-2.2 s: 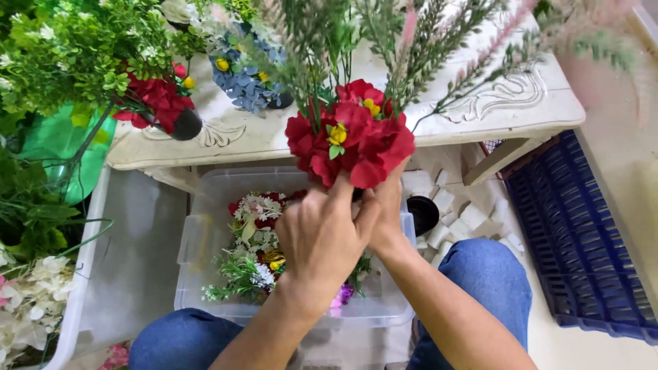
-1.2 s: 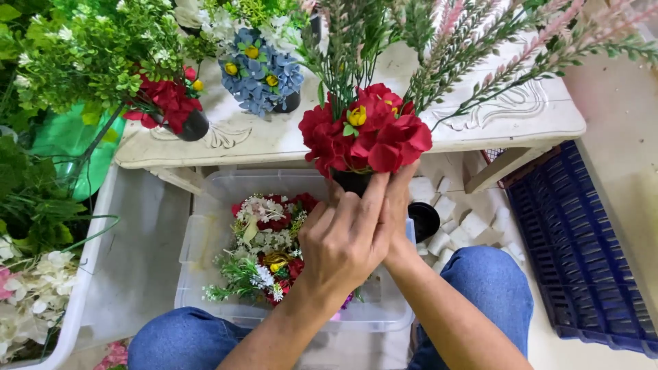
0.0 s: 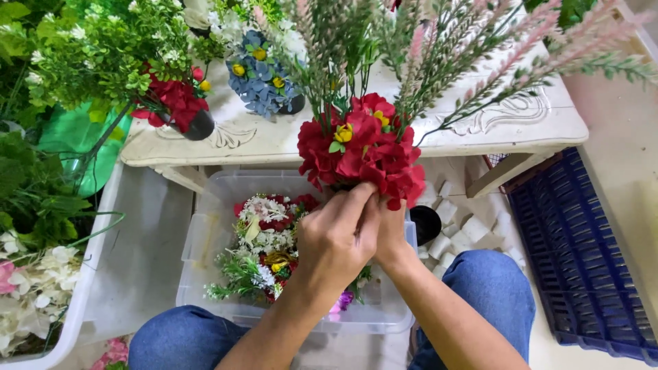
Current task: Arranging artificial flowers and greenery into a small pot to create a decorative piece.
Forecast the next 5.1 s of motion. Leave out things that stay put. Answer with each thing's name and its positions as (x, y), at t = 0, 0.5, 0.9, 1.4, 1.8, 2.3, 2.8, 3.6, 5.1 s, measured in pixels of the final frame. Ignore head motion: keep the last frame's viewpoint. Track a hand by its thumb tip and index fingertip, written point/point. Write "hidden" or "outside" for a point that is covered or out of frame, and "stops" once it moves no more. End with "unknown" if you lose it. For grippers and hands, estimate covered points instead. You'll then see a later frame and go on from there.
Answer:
black pot of red flowers with tall pink-tipped stems: (361, 147) (355, 145) (351, 146) (364, 140) (371, 135) (368, 138) (367, 137) (366, 138) (362, 151)
left hand: (373, 192)/(378, 190) (371, 193)/(373, 180) (374, 201)/(364, 188) (385, 208)/(383, 183) (383, 209)/(376, 179) (380, 211)/(369, 183) (384, 212)/(364, 176) (370, 205)/(367, 185) (383, 228)/(371, 195)
right hand: (348, 199)/(383, 169) (353, 201)/(385, 172) (377, 207)/(402, 184) (381, 209)/(405, 185) (383, 210)/(407, 188) (384, 210)/(407, 187) (386, 213)/(408, 191) (386, 213)/(406, 192) (390, 221)/(409, 201)

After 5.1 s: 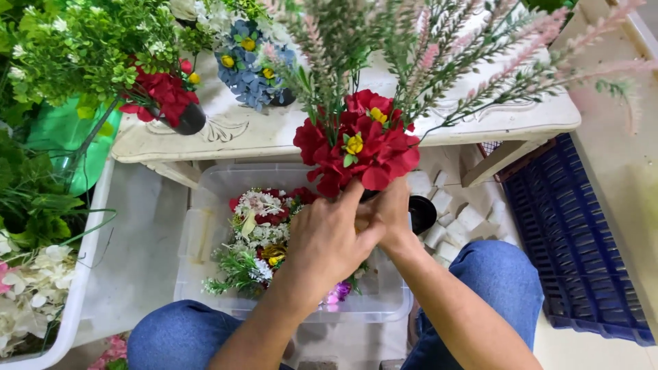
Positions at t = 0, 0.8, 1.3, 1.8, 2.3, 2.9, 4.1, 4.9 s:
black pot of red flowers with tall pink-tipped stems: (357, 144) (349, 155) (356, 150) (360, 145) (367, 138) (368, 141) (376, 141) (321, 151)
left hand: (379, 220)/(366, 187) (370, 222)/(348, 217) (374, 213)/(353, 207) (375, 223)/(360, 202) (384, 246)/(375, 210) (382, 210)/(382, 186) (330, 200)/(286, 152) (352, 208)/(343, 159)
right hand: (387, 213)/(405, 193) (386, 212)/(402, 193) (384, 210)/(399, 192) (387, 208)/(402, 190) (386, 209)/(400, 192) (385, 205)/(398, 189) (352, 189)/(372, 161) (374, 191)/(409, 115)

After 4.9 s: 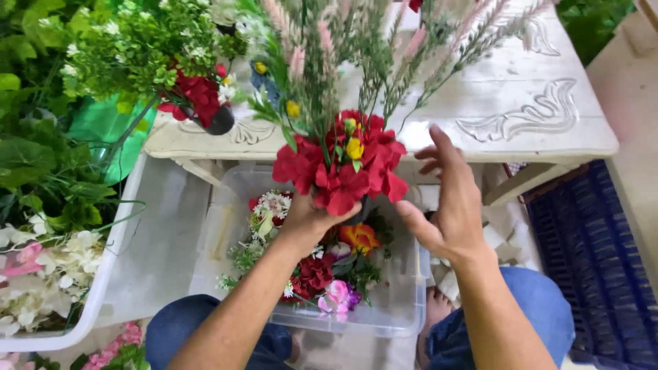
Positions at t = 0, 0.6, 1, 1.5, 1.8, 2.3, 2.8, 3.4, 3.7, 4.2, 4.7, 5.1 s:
black pot of red flowers with tall pink-tipped stems: (342, 160) (350, 171) (352, 179) (350, 177) (348, 179) (339, 169) (353, 179) (353, 183) (353, 183) (348, 180) (348, 185) (344, 180)
left hand: (370, 219)/(364, 169) (384, 221)/(374, 178) (384, 223)/(371, 185) (382, 219)/(368, 189) (382, 214)/(366, 190) (376, 208)/(360, 196) (371, 223)/(363, 206) (378, 219)/(361, 195) (382, 221)/(362, 205) (373, 213)/(363, 204) (368, 232)/(333, 248) (364, 241)/(332, 237)
right hand: (393, 204)/(434, 130) (403, 194)/(415, 158) (390, 194)/(393, 189) (398, 194)/(401, 199) (401, 192)/(399, 194) (382, 207)/(389, 185) (374, 213)/(383, 195) (385, 209)/(381, 214) (386, 203)/(382, 191) (387, 207)/(383, 199) (393, 207)/(394, 195) (400, 214)/(397, 221)

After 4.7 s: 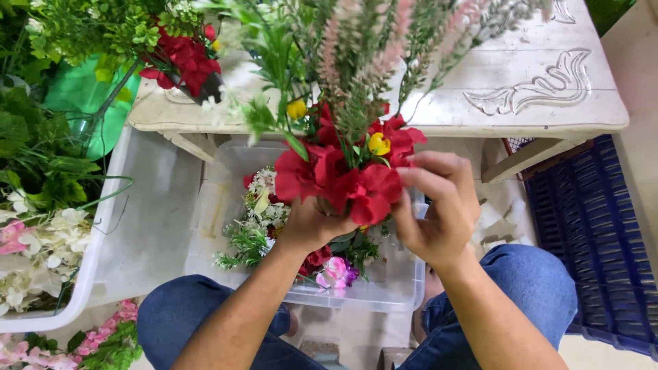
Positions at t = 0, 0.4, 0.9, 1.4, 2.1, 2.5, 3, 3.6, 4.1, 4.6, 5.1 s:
left hand: (370, 209)/(333, 226) (365, 218)/(332, 215) (365, 219)/(338, 204) (365, 218)/(344, 193) (366, 218)/(349, 176) (367, 216)/(352, 166) (363, 209)/(346, 157) (368, 210)/(354, 160) (366, 208)/(355, 158) (372, 214)/(346, 153) (375, 218)/(352, 153)
right hand: (399, 182)/(401, 169) (407, 190)/(404, 197) (389, 188)/(393, 182) (421, 207)/(420, 201) (387, 199)/(389, 197) (382, 221)/(415, 207) (391, 204)/(395, 199) (416, 192)/(425, 181) (379, 190)/(392, 182) (409, 184)/(420, 188) (386, 188)/(406, 177)

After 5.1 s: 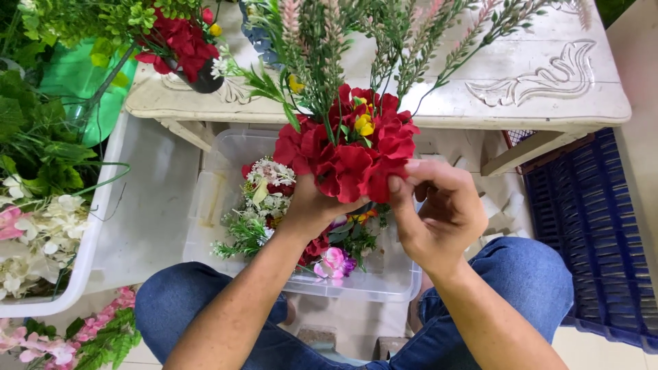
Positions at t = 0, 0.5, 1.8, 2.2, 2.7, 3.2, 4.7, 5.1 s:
black pot of red flowers with tall pink-tipped stems: (347, 142) (350, 138) (353, 145) (355, 144) (354, 144) (351, 141) (360, 146) (360, 146)
left hand: (375, 208)/(353, 143) (380, 202)/(365, 161) (372, 203)/(363, 177) (382, 204)/(371, 153) (362, 203)/(357, 138) (363, 201)/(359, 150) (373, 203)/(367, 165) (379, 204)/(377, 171)
right hand: (387, 178)/(407, 167) (417, 173)/(432, 153) (407, 182)/(386, 192) (415, 187)/(393, 205) (398, 191)/(415, 200) (415, 183)/(425, 170) (403, 185)/(425, 173) (415, 177)/(427, 168)

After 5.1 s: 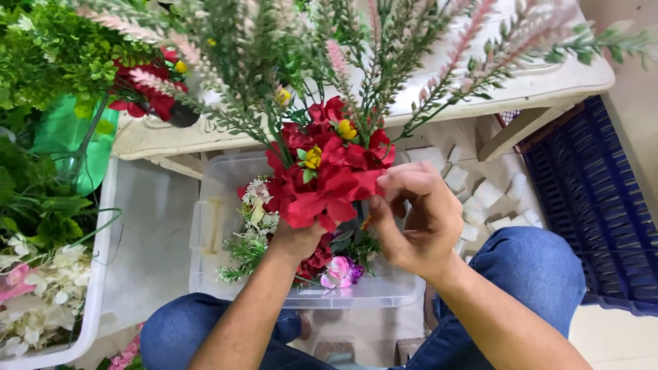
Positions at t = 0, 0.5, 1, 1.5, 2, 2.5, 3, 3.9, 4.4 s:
black pot of red flowers with tall pink-tipped stems: (329, 162) (336, 145) (339, 111) (339, 114) (333, 131) (341, 139) (325, 132) (332, 143) (342, 150)
left hand: (357, 217)/(351, 184) (356, 191)/(345, 158) (359, 167)/(344, 125) (349, 172)/(354, 130) (339, 183)/(349, 154) (344, 193)/(351, 170) (340, 183)/(335, 150) (354, 198)/(345, 166) (356, 198)/(346, 165)
right hand: (372, 193)/(381, 182) (378, 175)/(371, 178) (396, 129)/(412, 108) (393, 155)/(399, 148) (368, 168)/(369, 157) (376, 171)/(378, 163) (363, 190)/(362, 184) (397, 168)/(412, 148) (395, 163)/(397, 173)

